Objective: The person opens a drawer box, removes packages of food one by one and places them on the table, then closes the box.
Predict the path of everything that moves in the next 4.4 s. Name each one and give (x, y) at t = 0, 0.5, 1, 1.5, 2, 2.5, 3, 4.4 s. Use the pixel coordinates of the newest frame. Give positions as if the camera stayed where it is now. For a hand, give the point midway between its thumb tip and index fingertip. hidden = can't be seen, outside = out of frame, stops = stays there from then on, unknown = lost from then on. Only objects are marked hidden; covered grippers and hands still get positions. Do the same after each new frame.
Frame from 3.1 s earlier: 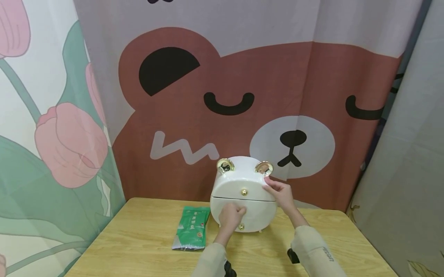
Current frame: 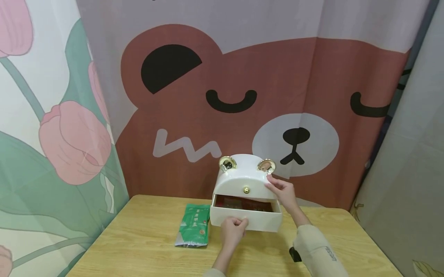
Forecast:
white drawer with gold knob: (248, 217) (248, 218) (248, 220) (248, 222) (248, 224) (248, 226) stops
left hand: (248, 225) (249, 227) (249, 229) (249, 232) (250, 235) (250, 237) stops

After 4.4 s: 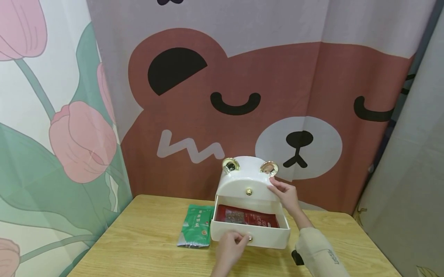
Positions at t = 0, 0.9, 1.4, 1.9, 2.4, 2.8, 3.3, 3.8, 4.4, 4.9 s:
left hand: (251, 241) (248, 238) (247, 234) (248, 227) (253, 222) (254, 218) (256, 214) (256, 212) (254, 211) (250, 208)

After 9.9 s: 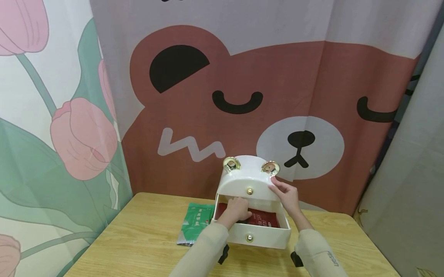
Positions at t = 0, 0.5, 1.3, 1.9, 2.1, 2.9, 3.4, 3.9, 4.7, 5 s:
left hand: (249, 214) (249, 212) (249, 208) (249, 208) (248, 207) (246, 205) (245, 205) (245, 205) (244, 203) (242, 201)

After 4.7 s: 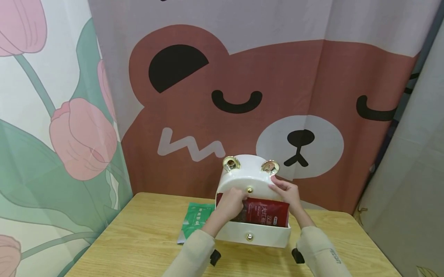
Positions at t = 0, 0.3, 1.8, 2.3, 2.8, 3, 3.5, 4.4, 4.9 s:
red food packet: (252, 211) (252, 209) (251, 198) (250, 193) (248, 190) (247, 189) (242, 187) (234, 189) (228, 187)
left hand: (243, 202) (242, 200) (239, 184) (237, 179) (234, 176) (232, 174) (226, 173) (217, 176) (211, 176)

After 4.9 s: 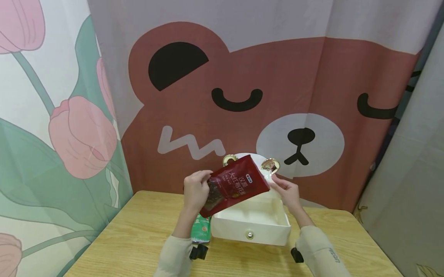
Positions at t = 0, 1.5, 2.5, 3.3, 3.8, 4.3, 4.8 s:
red food packet: (228, 186) (211, 192) (198, 194) (191, 197) (188, 199) (183, 200) (178, 202)
left hand: (211, 174) (195, 183) (183, 185) (177, 188) (173, 191) (168, 193) (163, 196)

